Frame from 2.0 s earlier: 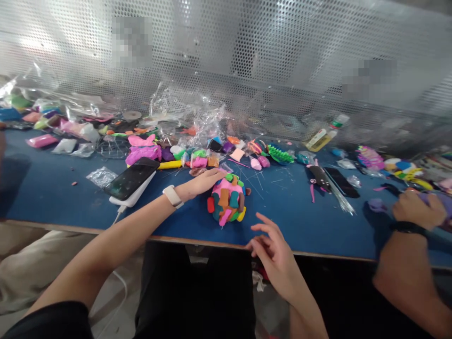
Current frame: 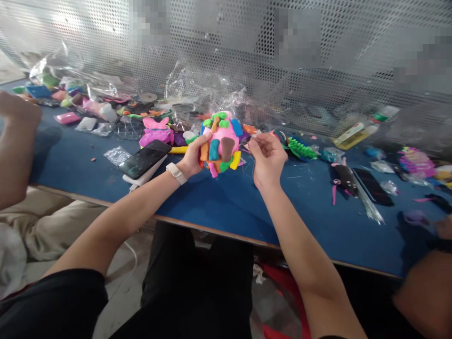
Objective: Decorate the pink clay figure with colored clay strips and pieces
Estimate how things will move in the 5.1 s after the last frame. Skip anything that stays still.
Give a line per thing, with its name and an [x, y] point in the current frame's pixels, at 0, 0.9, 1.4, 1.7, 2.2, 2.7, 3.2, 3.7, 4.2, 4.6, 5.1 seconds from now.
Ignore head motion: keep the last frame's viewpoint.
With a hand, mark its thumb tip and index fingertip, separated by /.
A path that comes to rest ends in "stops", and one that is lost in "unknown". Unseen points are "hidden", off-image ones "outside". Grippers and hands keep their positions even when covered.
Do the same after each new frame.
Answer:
pink clay figure with colored strips: [221, 143] [221, 145] [221, 145] [221, 145] [222, 144] [223, 146] [224, 145] [223, 146] [226, 166] [232, 184] [226, 191]
small brown clay strip: [251, 137] [240, 145] [238, 146] [238, 147] [239, 147] [238, 151] [241, 150] hidden hidden hidden hidden
small brown clay lump: [259, 184] [259, 184] [259, 184] [259, 184] [259, 184] [259, 184] [259, 184] [259, 184] [259, 184] [260, 179] [256, 160]
left hand: [212, 132]/[219, 136] [213, 134]/[222, 139] [212, 133]/[220, 141] [212, 136]/[219, 140] [216, 136]/[215, 141] [218, 136]/[216, 142] [219, 136]/[218, 142] [222, 135]/[219, 143] [230, 149]/[227, 156] [240, 167]/[237, 166] [237, 166]/[225, 172]
right hand: [249, 141]/[255, 136] [241, 148]/[240, 145] [240, 148]/[238, 147] [238, 149]/[235, 149] [240, 145]/[241, 147] [240, 145]/[235, 154] [243, 143]/[236, 154] [236, 146]/[236, 156] [253, 178]/[263, 174] [252, 190]/[258, 184] [247, 165]/[248, 163]

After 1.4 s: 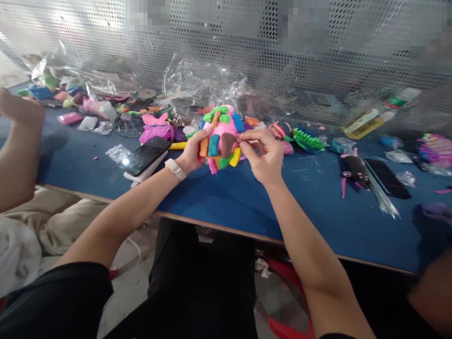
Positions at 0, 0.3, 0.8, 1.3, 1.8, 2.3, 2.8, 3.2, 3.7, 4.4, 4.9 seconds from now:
pink clay figure with colored strips: [221, 138] [221, 139] [222, 138] [223, 139] [224, 139] [223, 140] [227, 160] [233, 178] [228, 186] stops
small brown clay lump: [262, 179] [262, 179] [262, 179] [262, 179] [262, 179] [262, 179] [262, 179] [263, 173] [258, 154] [231, 149] [232, 148]
left hand: [212, 127]/[219, 134] [212, 130]/[219, 133] [215, 129]/[214, 135] [217, 129]/[216, 136] [218, 129]/[217, 136] [221, 128]/[219, 137] [231, 143]/[228, 150] [241, 161]/[238, 160] [237, 160]/[226, 167] [230, 158]/[238, 144] [232, 153]/[236, 147]
right hand: [239, 140]/[238, 139] [238, 142]/[235, 141] [240, 137]/[242, 140] [240, 138]/[235, 148] [243, 135]/[237, 148] [236, 139]/[237, 150] [256, 172]/[267, 167] [255, 185]/[261, 179] [249, 159]/[250, 157] [230, 146]/[236, 135] [233, 150]/[231, 142]

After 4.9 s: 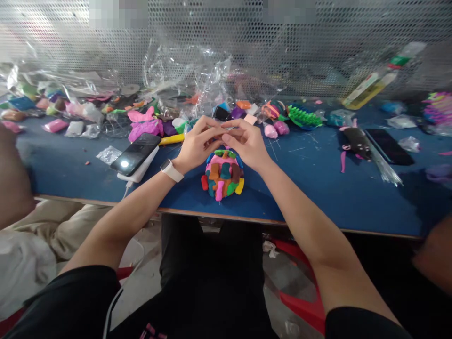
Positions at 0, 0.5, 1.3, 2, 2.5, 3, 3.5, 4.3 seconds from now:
small brown clay lump: [222, 135] [218, 139] [218, 141] [219, 144] [219, 143] [218, 144] stops
left hand: [223, 140]/[227, 133] [227, 145]/[228, 133] [228, 148]/[224, 136] [227, 148]/[232, 142] [227, 148]/[227, 144] [226, 149]/[229, 144] [227, 149]/[228, 145] [229, 157]/[233, 146]
right hand: [221, 136]/[221, 129] [218, 142]/[222, 129] [217, 143]/[217, 124] [218, 147]/[218, 126] stops

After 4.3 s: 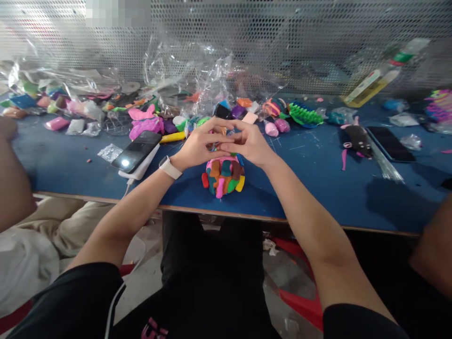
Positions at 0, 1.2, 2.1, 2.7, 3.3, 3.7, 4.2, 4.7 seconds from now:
left hand: [230, 154]/[234, 144] [226, 145]/[230, 136] [230, 162]/[235, 144] [227, 155]/[230, 139] [226, 151]/[231, 136] [230, 154]/[230, 139] [230, 154]/[228, 143] [230, 149]/[226, 143]

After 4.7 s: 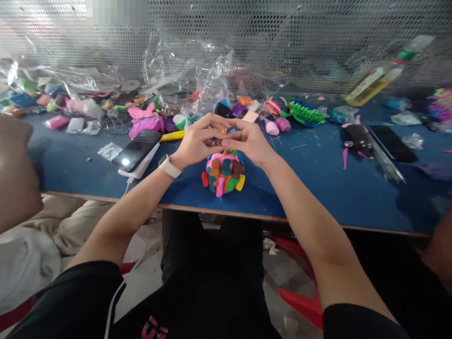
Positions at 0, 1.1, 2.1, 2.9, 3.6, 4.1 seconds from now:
small brown clay lump: [220, 141] [220, 137] [224, 139] [226, 135] [226, 132] [224, 125]
left hand: [230, 148]/[226, 142] [228, 143]/[229, 136] [225, 151]/[228, 137] [226, 144]/[228, 131] [230, 145]/[229, 130] [224, 128]/[224, 123]
right hand: [219, 143]/[218, 124] [218, 139]/[218, 119] [223, 143]/[219, 116] [224, 134]/[221, 114] [224, 134]/[225, 111] [224, 132]/[227, 118]

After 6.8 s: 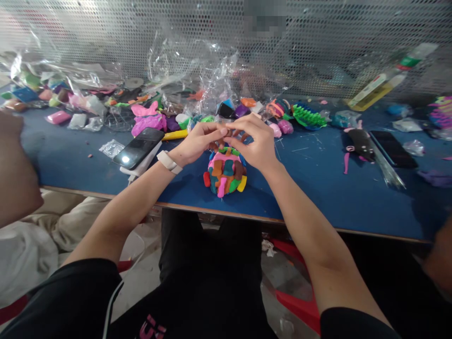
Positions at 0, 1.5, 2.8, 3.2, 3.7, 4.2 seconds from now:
small brown clay lump: [227, 132] [210, 161] [211, 165] [208, 163] [209, 167] [209, 167]
left hand: [231, 131]/[225, 140] [210, 164]/[211, 159] [211, 167]/[210, 166] [207, 165]/[207, 163] [206, 168]/[205, 167] [205, 169]/[204, 168]
right hand: [224, 139]/[223, 128] [224, 132]/[225, 133] [222, 134]/[224, 137] [222, 134]/[223, 138] [220, 136]/[221, 140] [246, 169]/[249, 169]

